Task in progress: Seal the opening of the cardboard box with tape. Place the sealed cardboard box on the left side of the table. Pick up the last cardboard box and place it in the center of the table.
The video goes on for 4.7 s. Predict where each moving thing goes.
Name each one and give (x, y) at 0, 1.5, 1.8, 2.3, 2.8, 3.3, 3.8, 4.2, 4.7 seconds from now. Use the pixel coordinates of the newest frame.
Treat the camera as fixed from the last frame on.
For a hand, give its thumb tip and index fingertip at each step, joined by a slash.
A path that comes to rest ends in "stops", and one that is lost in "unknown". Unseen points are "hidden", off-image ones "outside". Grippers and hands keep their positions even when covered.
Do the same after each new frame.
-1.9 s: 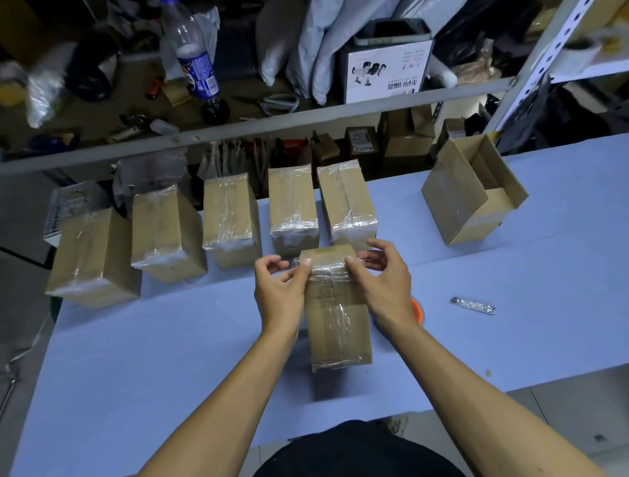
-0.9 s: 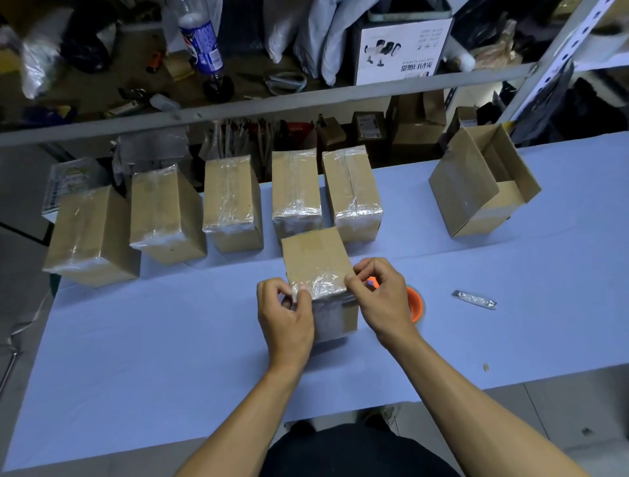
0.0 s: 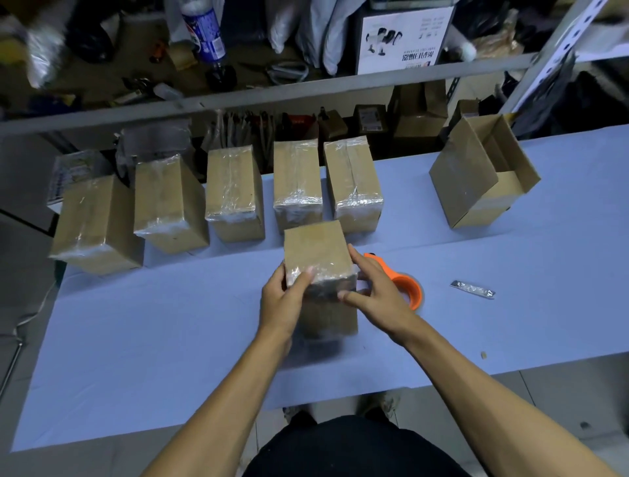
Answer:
taped cardboard box: (320, 278) (441, 198) (425, 189) (406, 168) (409, 176) stops
cardboard box with top flaps: (482, 172) (482, 172) (482, 172) (482, 172) (483, 166) (487, 180) (482, 186) (482, 182) (476, 185)
left hand: (310, 269)/(308, 259) (432, 183)/(424, 172) (422, 169)/(407, 173) (401, 155)/(393, 155) (462, 146)/(453, 126) (493, 181)/(489, 147) (495, 149)/(475, 160) (478, 149)/(471, 127) (480, 168)/(449, 156)
right hand: (338, 292)/(341, 247) (463, 185)/(455, 170) (441, 177)/(438, 174) (423, 159)/(420, 157) (491, 139)/(487, 121) (525, 192)/(523, 174) (518, 187)/(513, 170) (504, 175)/(504, 168) (500, 182)/(498, 174)

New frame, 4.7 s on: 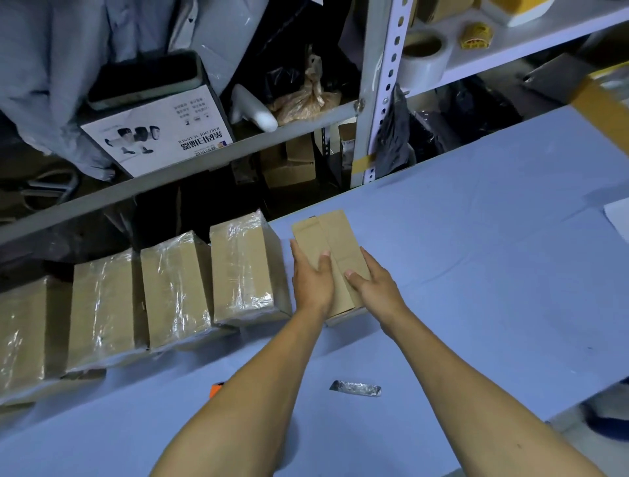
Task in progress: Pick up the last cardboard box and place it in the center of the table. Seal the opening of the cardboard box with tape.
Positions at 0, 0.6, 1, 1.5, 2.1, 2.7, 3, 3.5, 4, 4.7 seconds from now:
cardboard box with top flaps: (332, 266) (283, 278) (70, 451) outside outside outside outside stops
orange and blue tape dispenser: (217, 391) (217, 391) (217, 391) (217, 391) (230, 438) (160, 451) outside outside outside outside
left hand: (324, 252)/(292, 238) (269, 298)/(213, 236) outside outside/(54, 463) outside/(141, 452) outside outside outside outside outside
right hand: (346, 270)/(352, 249) (290, 333)/(292, 281) outside outside/(134, 470) (227, 468)/(236, 453) outside/(173, 461) outside outside outside outside

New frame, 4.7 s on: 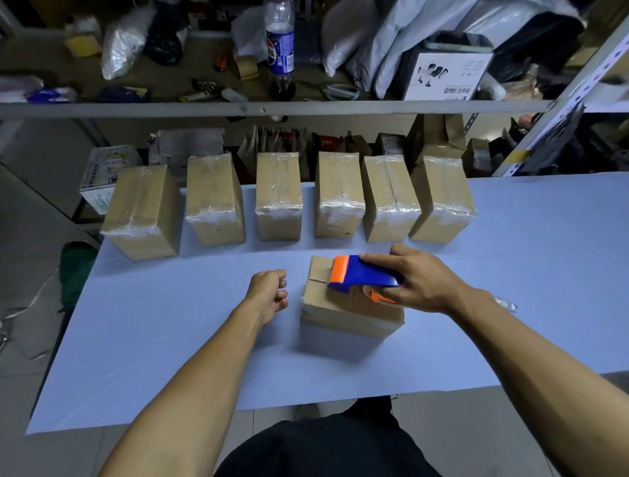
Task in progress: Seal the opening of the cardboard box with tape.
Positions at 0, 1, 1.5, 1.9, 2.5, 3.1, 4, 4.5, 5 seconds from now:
cardboard box with top flaps: (352, 300) (359, 296) (361, 295) (374, 295) (367, 296) (370, 296) (376, 296) (367, 300) (390, 340)
orange and blue tape dispenser: (366, 276) (366, 278) (423, 305) (418, 309) (402, 309) (414, 315) (407, 318) (407, 336) (428, 307)
left hand: (285, 276)/(282, 276) (323, 257)/(320, 259) (328, 257)/(315, 247) (383, 319)/(361, 260) (418, 336)/(406, 281) (415, 334)/(409, 278) (422, 308)/(412, 278) (412, 302)/(408, 274) (409, 301)/(381, 301)
right hand: (376, 285)/(361, 250) (380, 283)/(368, 249) (455, 320)/(444, 280) (451, 321)/(447, 278) (431, 318)/(427, 274) (449, 328)/(444, 284) (431, 313)/(430, 298) (421, 340)/(429, 319) (451, 301)/(458, 271)

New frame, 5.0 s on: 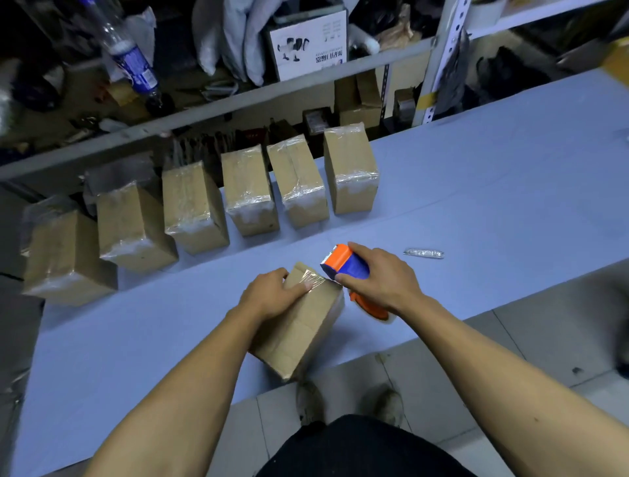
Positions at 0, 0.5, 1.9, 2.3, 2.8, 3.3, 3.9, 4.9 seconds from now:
cardboard box with top flaps: (297, 323) (312, 327) (312, 327) (312, 327) (305, 322) (310, 321) stops
orange and blue tape dispenser: (354, 276) (339, 264) (360, 272) (364, 278) (359, 281) (375, 282) (368, 287) (368, 286)
left hand: (310, 281)/(291, 287) (288, 254)/(294, 264) (271, 271)/(276, 278) (291, 276)/(295, 288) (292, 266)/(282, 251) (337, 307)/(327, 263) (338, 306)/(329, 263) (302, 278)/(294, 267)
right hand: (339, 272)/(348, 241) (332, 277)/(334, 233) (367, 285)/(353, 242) (370, 291)/(361, 249) (362, 293)/(358, 249) (378, 298)/(374, 251) (364, 294)/(359, 256) (347, 279)/(339, 282)

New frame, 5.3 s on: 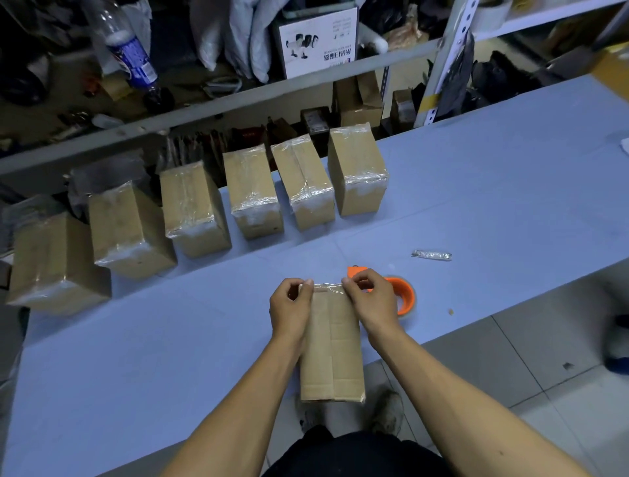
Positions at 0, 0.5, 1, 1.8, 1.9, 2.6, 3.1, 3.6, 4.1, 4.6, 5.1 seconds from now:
cardboard box with top flaps: (331, 342) (297, 285) (292, 291) (280, 284) (278, 279) (287, 299) (309, 311) (312, 328) (321, 330) stops
orange and blue tape dispenser: (385, 290) (385, 290) (385, 290) (385, 290) (385, 290) (385, 290) (385, 290) (385, 290) (378, 292) (350, 248) (312, 247)
left hand: (308, 281)/(309, 288) (275, 262)/(268, 260) (278, 272)/(250, 254) (247, 258)/(233, 245) (231, 258)/(231, 249) (234, 302)/(234, 281) (299, 301)/(289, 283) (304, 296)/(284, 283) (309, 298)/(287, 295) (302, 285)/(293, 290) (278, 238)/(287, 245)
right hand: (344, 278)/(347, 286) (324, 250)/(327, 259) (298, 263)/(304, 243) (300, 292)/(316, 253) (312, 295)/(325, 277) (322, 290)/(311, 262) (324, 291)/(339, 258) (318, 308)/(309, 279) (381, 320)/(376, 274) (348, 270)/(367, 244) (316, 271)/(328, 239)

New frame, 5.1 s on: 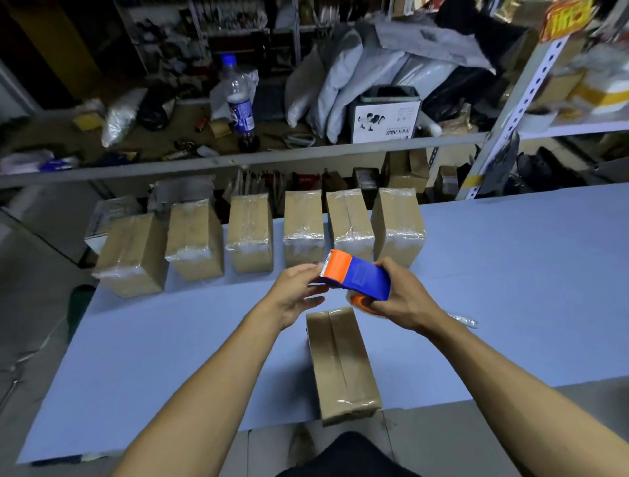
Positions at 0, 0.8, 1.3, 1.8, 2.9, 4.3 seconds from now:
cardboard box with top flaps: (342, 365) (342, 365) (342, 365) (342, 365) (333, 363) (330, 368)
orange and blue tape dispenser: (355, 277) (349, 300) (380, 304) (382, 303) (409, 319) (385, 319)
left hand: (326, 265)/(331, 273) (311, 300)/(317, 302) (292, 314)/(298, 312) (314, 310)/(308, 331) (359, 348)/(339, 299) (311, 318)/(307, 312)
right hand: (353, 299)/(368, 275) (354, 317)/(357, 293) (387, 319)/(387, 298) (384, 321)/(389, 300) (400, 339)/(400, 294) (359, 314)/(354, 320)

